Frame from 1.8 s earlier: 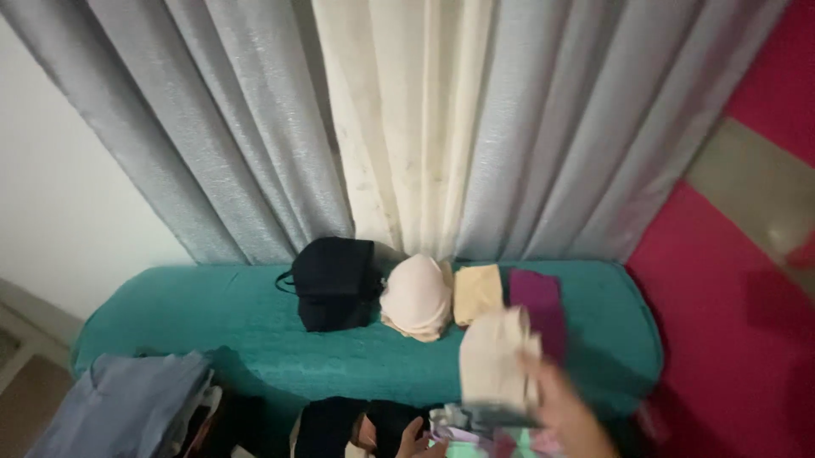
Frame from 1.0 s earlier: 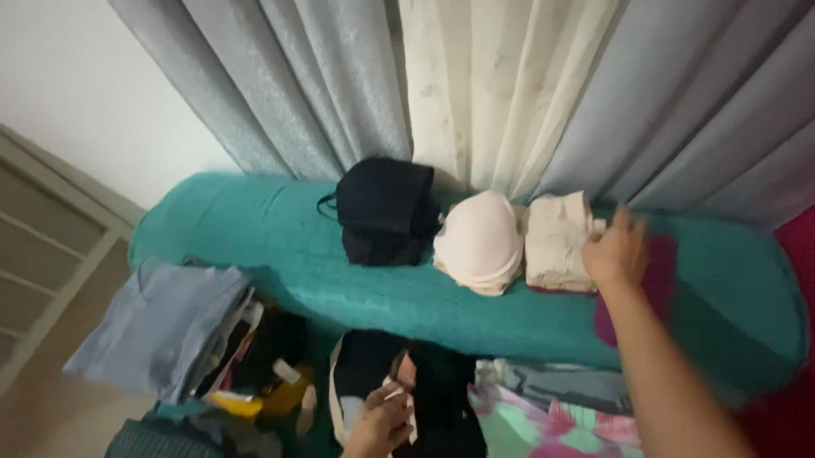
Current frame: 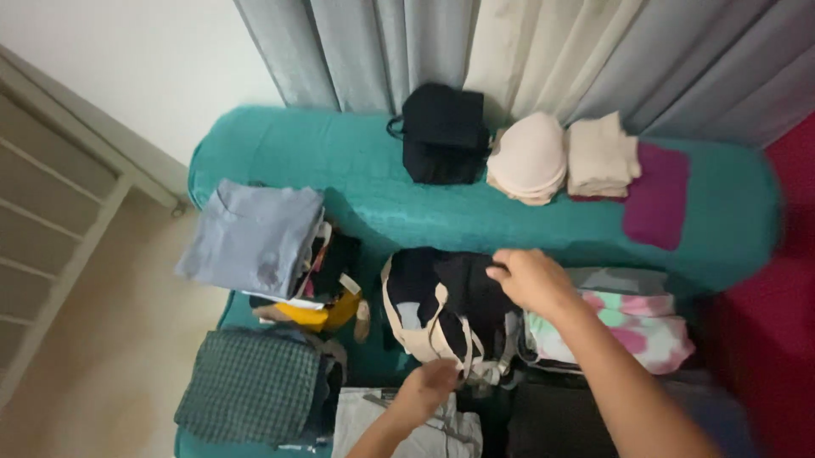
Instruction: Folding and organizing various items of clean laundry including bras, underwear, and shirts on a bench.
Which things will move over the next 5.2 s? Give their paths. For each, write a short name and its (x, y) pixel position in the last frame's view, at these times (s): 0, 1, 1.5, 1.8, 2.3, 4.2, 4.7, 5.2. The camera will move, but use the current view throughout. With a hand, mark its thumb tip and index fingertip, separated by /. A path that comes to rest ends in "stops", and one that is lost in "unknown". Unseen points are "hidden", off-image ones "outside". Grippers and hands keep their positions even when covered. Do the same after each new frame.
black bra: (478, 290) (486, 294) (456, 342) (460, 352) (474, 337) (372, 227) (367, 148) (375, 167)
left hand: (448, 373)/(455, 364) (463, 409)/(460, 393) (442, 321)/(437, 304) (445, 319)/(435, 301) (455, 379)/(403, 323) (350, 207)/(355, 217) (350, 138)/(351, 137) (358, 154)/(345, 159)
right hand: (489, 276)/(497, 269) (521, 235)/(522, 232) (493, 316)/(480, 300) (461, 360)/(456, 319) (477, 312)/(471, 274) unknown

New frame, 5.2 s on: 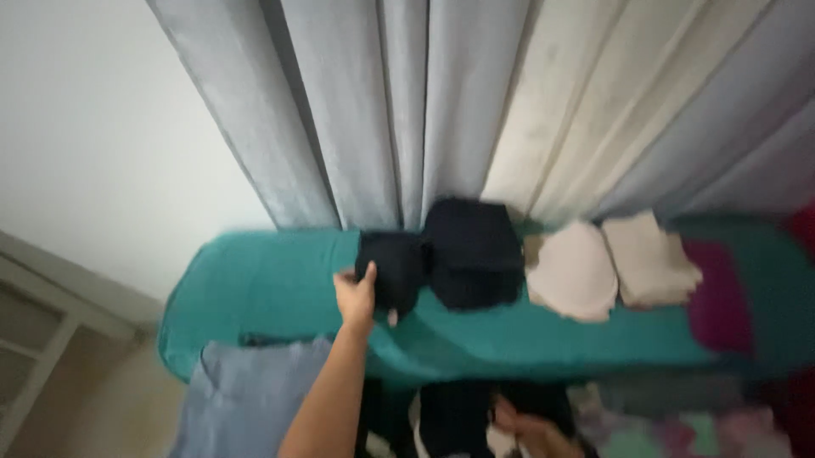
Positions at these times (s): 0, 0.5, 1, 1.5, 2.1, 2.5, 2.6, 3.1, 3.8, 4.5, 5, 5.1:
black underwear: (453, 415) (453, 415) (453, 415) (465, 410) outside outside outside outside outside outside outside outside
left hand: (373, 262)/(355, 266) (422, 384)/(422, 386) outside (464, 440)/(455, 447) outside outside outside outside outside outside outside outside
right hand: (531, 428)/(510, 418) (530, 439)/(520, 419) (480, 439)/(491, 431) outside outside/(565, 450) outside outside outside outside outside outside outside

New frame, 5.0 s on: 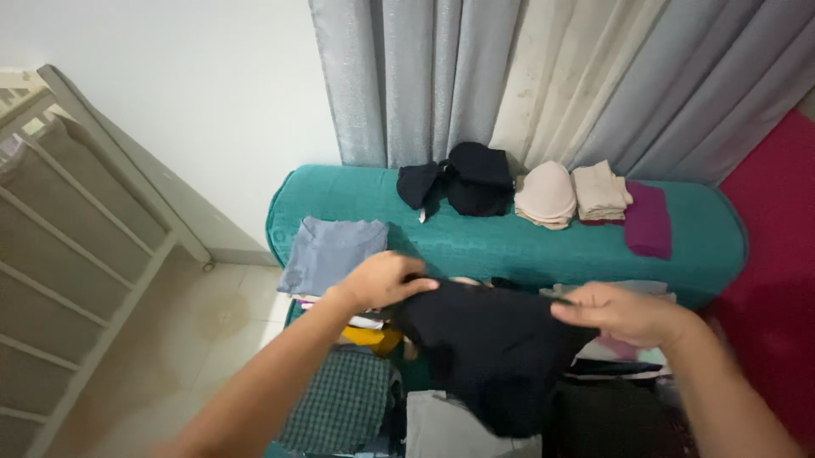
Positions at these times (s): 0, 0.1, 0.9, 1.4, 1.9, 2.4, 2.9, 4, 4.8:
black underwear: (494, 346) (491, 350) (477, 392) (542, 411) (546, 394) (530, 388) (495, 456) (489, 430) (487, 423)
left hand: (437, 285)/(417, 283) (454, 279)/(448, 275) (531, 391)/(545, 382) (527, 416)/(538, 403) (495, 424)/(489, 401) (430, 368)/(427, 346) outside outside/(418, 454) (422, 452)/(426, 436)
right hand: (556, 309)/(570, 332) (550, 293)/(541, 308) (553, 343)/(539, 335) (570, 366)/(559, 361) (605, 366)/(597, 371) (623, 394)/(620, 379) outside outside outside

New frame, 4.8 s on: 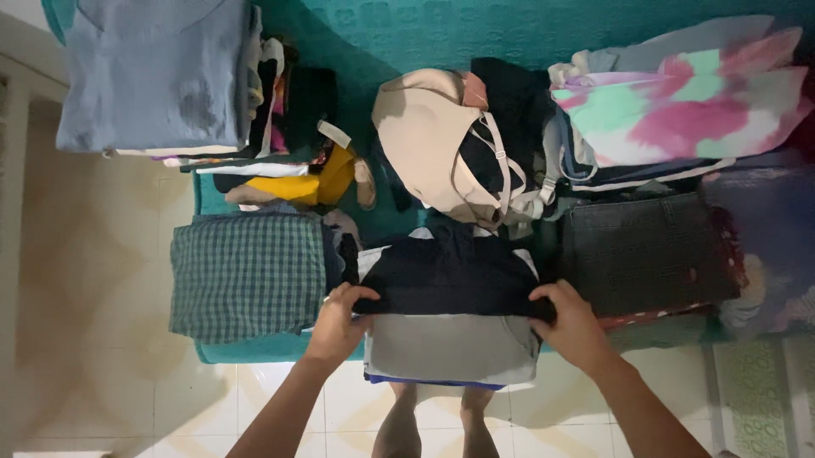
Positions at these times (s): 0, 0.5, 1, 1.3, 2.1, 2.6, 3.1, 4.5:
black underwear: (451, 277) (453, 267) (443, 269) (439, 259) (438, 254) (511, 245) (757, 433) (595, 245)
left hand: (371, 319)/(375, 300) (374, 274)/(369, 269) (382, 302)/(382, 283) (376, 265)/(374, 264) (419, 286)/(415, 269) (427, 328)/(413, 266) outside (559, 307)/(597, 273)
right hand: (535, 323)/(534, 299) (543, 274)/(541, 269) (505, 299)/(494, 274) (503, 262)/(502, 253) (470, 248)/(474, 247) (539, 257)/(539, 194) (753, 317)/(685, 177) (588, 263)/(617, 168)

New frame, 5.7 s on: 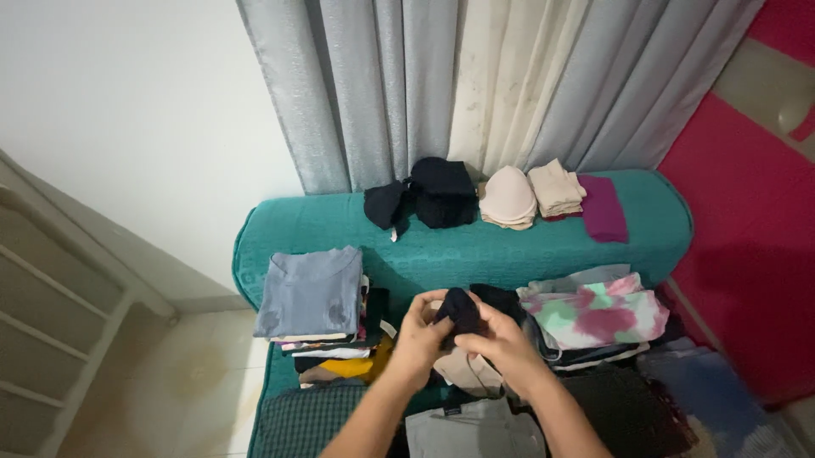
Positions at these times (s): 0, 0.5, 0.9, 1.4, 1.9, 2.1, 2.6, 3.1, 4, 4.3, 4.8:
black underwear: (458, 314) (523, 300) (536, 293) (567, 293) (542, 284) (497, 275) (498, 283) (512, 269) (531, 280) (539, 274) (524, 286)
left hand: (455, 317)/(453, 294) (503, 306)/(503, 292) (523, 279)/(514, 264) (601, 306)/(583, 309) (518, 265)/(534, 268) (475, 248)/(496, 253) (529, 271)/(506, 287) (481, 268)/(482, 269) (532, 294)/(521, 291) (510, 280)/(507, 273) (492, 259)/(507, 263)
right hand: (464, 335)/(456, 299) (548, 289)/(535, 293) (563, 288)/(544, 291) (573, 268)/(560, 265) (582, 288)/(597, 266) (540, 284)/(532, 266) (522, 279)/(505, 274) (551, 261)/(563, 247) (565, 253)/(558, 248) (583, 259)/(584, 248) (583, 273)/(544, 271)

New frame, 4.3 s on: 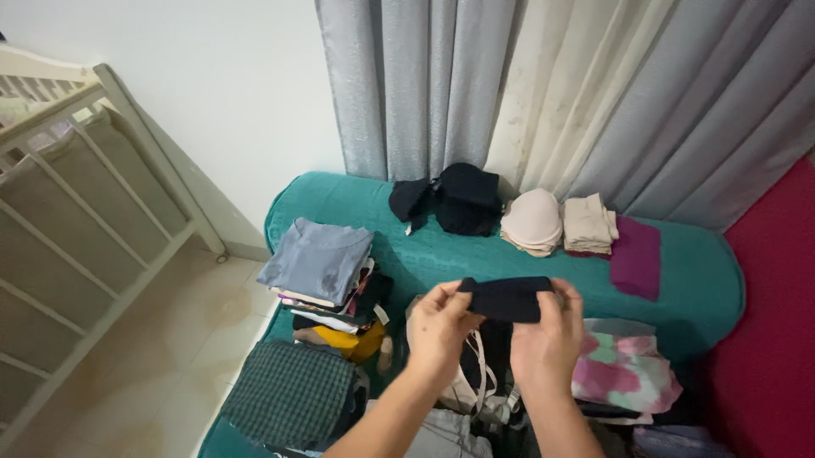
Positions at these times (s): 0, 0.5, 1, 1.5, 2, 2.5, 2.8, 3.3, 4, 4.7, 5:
black underwear: (507, 298) (486, 304) (481, 315) (427, 337) (392, 364) (404, 375) (404, 375) hidden hidden hidden hidden
beige bra: (458, 375) (458, 375) (458, 375) (458, 375) (458, 375) (419, 281) (420, 296) (425, 267) (500, 271) (471, 322) (468, 343)
left hand: (466, 293)/(467, 286) (447, 265)/(464, 274) (445, 297)/(440, 289) (425, 325)/(434, 330) (397, 371)/(392, 368) (403, 408)/(401, 402) (393, 403)/(396, 402) (404, 333)/(420, 346) (472, 343)/(470, 332) (445, 301)/(450, 304) (442, 295)/(437, 292)
right hand: (543, 291)/(548, 281) (535, 303)/(503, 293) (512, 312)/(506, 306) (453, 350)/(449, 345) (469, 387)/(470, 388) (446, 348)/(470, 353) (450, 356)/(459, 371) (497, 356)/(496, 362) (554, 323)/(514, 310) (524, 321)/(519, 307) (536, 329)/(513, 327)

